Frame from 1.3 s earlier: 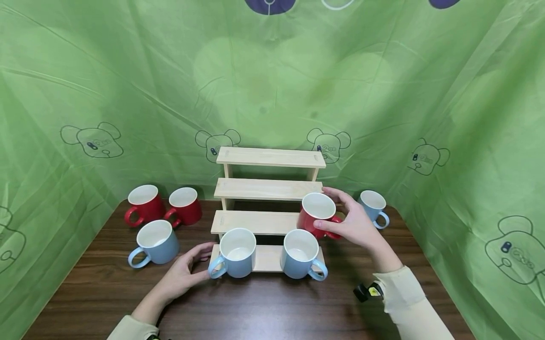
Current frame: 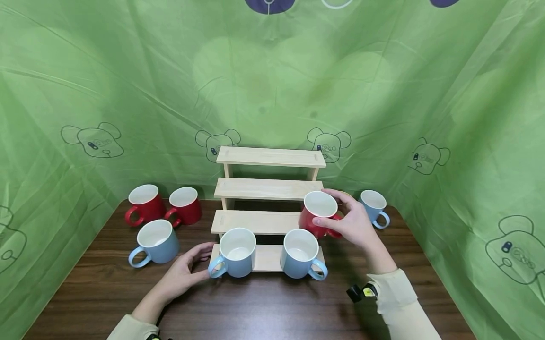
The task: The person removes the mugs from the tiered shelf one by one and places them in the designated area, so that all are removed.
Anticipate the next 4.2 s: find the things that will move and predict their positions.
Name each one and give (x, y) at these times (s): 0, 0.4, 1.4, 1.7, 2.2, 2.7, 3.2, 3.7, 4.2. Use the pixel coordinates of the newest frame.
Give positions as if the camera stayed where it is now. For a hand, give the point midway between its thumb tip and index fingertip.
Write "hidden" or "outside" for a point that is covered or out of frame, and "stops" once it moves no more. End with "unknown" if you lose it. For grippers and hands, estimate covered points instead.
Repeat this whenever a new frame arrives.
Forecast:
red mug: (318, 213) (325, 213) (347, 215) (353, 217) (356, 224) (355, 233) (352, 237) (350, 240) (349, 241)
right hand: (319, 206) (324, 204) (349, 206) (355, 208) (360, 217) (358, 226) (355, 231) (352, 233) (351, 236)

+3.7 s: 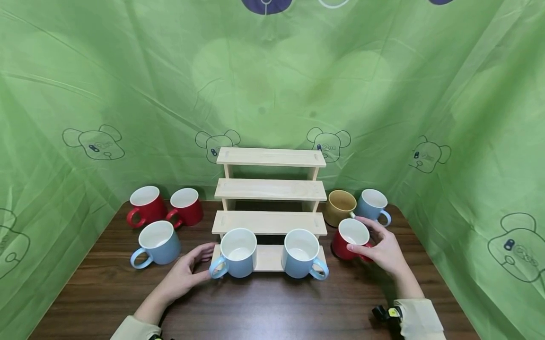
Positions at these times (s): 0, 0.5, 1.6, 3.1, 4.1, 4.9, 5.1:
right hand: (353, 232) (352, 235) (352, 236) (357, 229) (326, 234) (301, 248) (299, 248)

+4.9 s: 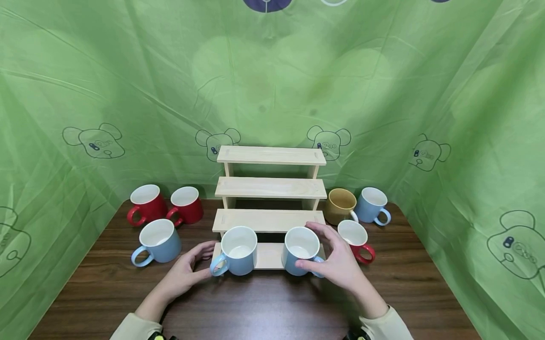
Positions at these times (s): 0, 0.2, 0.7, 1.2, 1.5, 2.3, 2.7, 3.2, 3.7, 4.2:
light blue mug: (301, 251) (301, 251) (301, 251) (301, 251) (301, 251) (301, 251) (312, 247) (329, 240) (349, 232) (372, 223)
right hand: (301, 246) (300, 246) (298, 246) (298, 246) (298, 246) (299, 246) (311, 241) (330, 233) (352, 224) (377, 216)

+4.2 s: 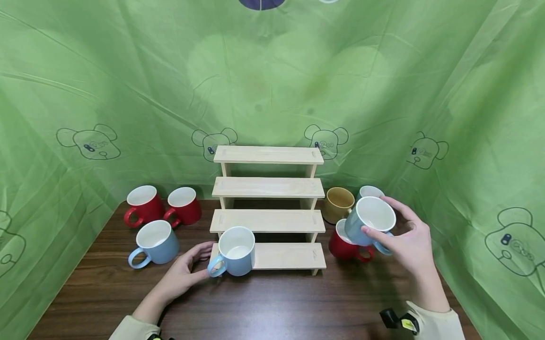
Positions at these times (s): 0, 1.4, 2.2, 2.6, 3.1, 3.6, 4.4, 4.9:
light blue mug: (370, 222) (390, 226) (387, 233) stops
right hand: (375, 215) (395, 218) (391, 226) (390, 228) (390, 229) (388, 216) (329, 245) (317, 257)

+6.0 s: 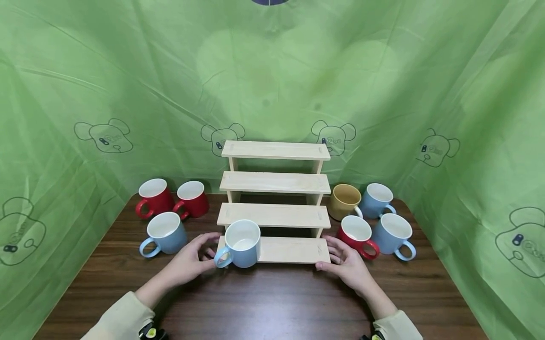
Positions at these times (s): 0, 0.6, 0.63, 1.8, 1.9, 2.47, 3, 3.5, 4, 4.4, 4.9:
light blue mug: (243, 244) (243, 244) (243, 244) (243, 243) (243, 243) (243, 242) (235, 234) (201, 212) (161, 199) (125, 199) (115, 212)
left hand: (217, 250) (212, 232) (213, 231) (244, 235) (244, 235) (245, 237) (237, 226) (201, 205) (159, 190) (121, 189) (108, 203)

